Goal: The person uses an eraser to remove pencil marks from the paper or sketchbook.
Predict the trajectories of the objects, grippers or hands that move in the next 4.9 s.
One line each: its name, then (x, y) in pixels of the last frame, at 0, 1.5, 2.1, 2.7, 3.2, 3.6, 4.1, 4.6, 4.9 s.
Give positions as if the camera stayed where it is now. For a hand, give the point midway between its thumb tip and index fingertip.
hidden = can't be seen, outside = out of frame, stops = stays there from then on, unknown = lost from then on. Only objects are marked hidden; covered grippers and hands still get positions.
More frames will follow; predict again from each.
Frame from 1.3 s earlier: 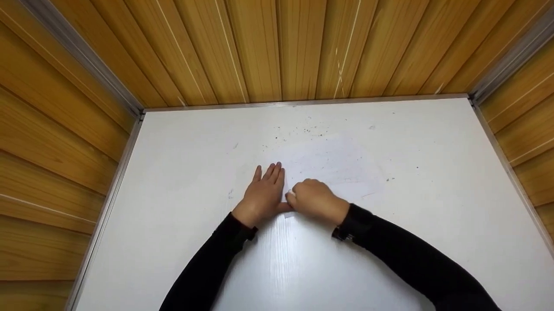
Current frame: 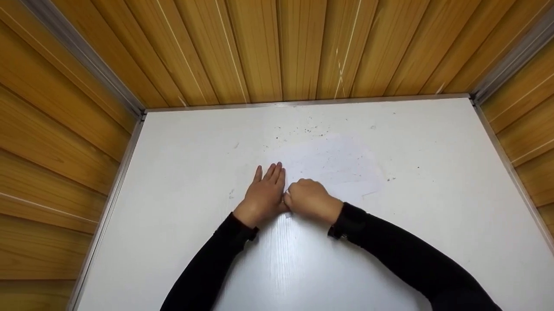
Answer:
small white eraser: (287, 192) (361, 177) (305, 188) (367, 174) (337, 180) (289, 190) (372, 170) (298, 190) (312, 189)
right hand: (298, 202) (361, 186) (312, 199) (368, 182) (342, 189) (298, 200) (373, 177) (307, 200) (322, 198)

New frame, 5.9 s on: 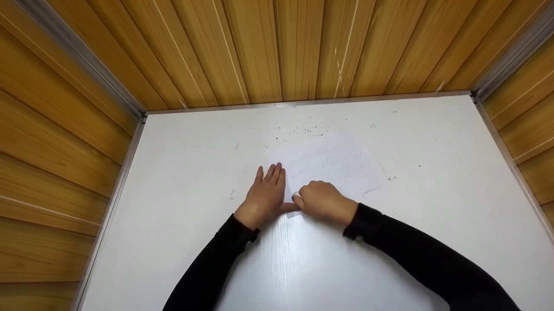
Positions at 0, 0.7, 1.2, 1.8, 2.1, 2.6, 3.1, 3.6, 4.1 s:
small white eraser: (296, 194) (373, 172) (329, 176) (333, 176) (375, 169) (336, 174) (311, 179) (371, 166) (301, 179)
right hand: (306, 204) (379, 180) (333, 185) (339, 185) (378, 177) (341, 184) (318, 188) (376, 176) (308, 189)

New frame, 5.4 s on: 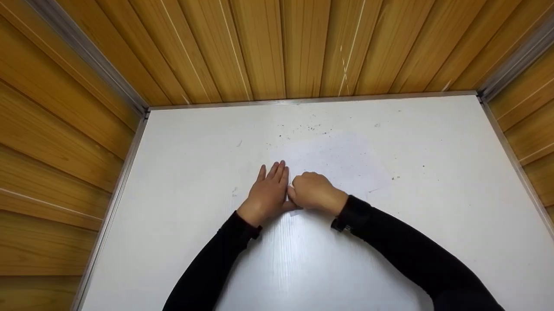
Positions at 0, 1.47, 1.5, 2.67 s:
small white eraser: hidden (342, 160) (350, 158) (352, 149)

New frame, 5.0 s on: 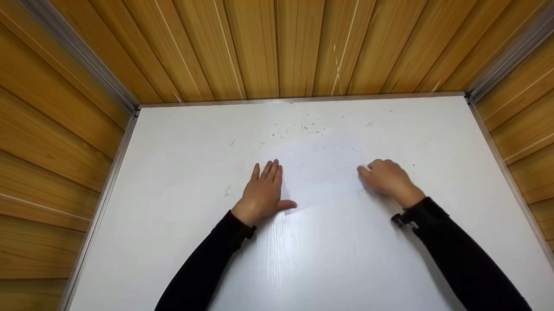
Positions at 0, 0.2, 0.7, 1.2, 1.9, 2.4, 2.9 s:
small white eraser: hidden (374, 165) (287, 187) (378, 161) (287, 188) (367, 163) (289, 173)

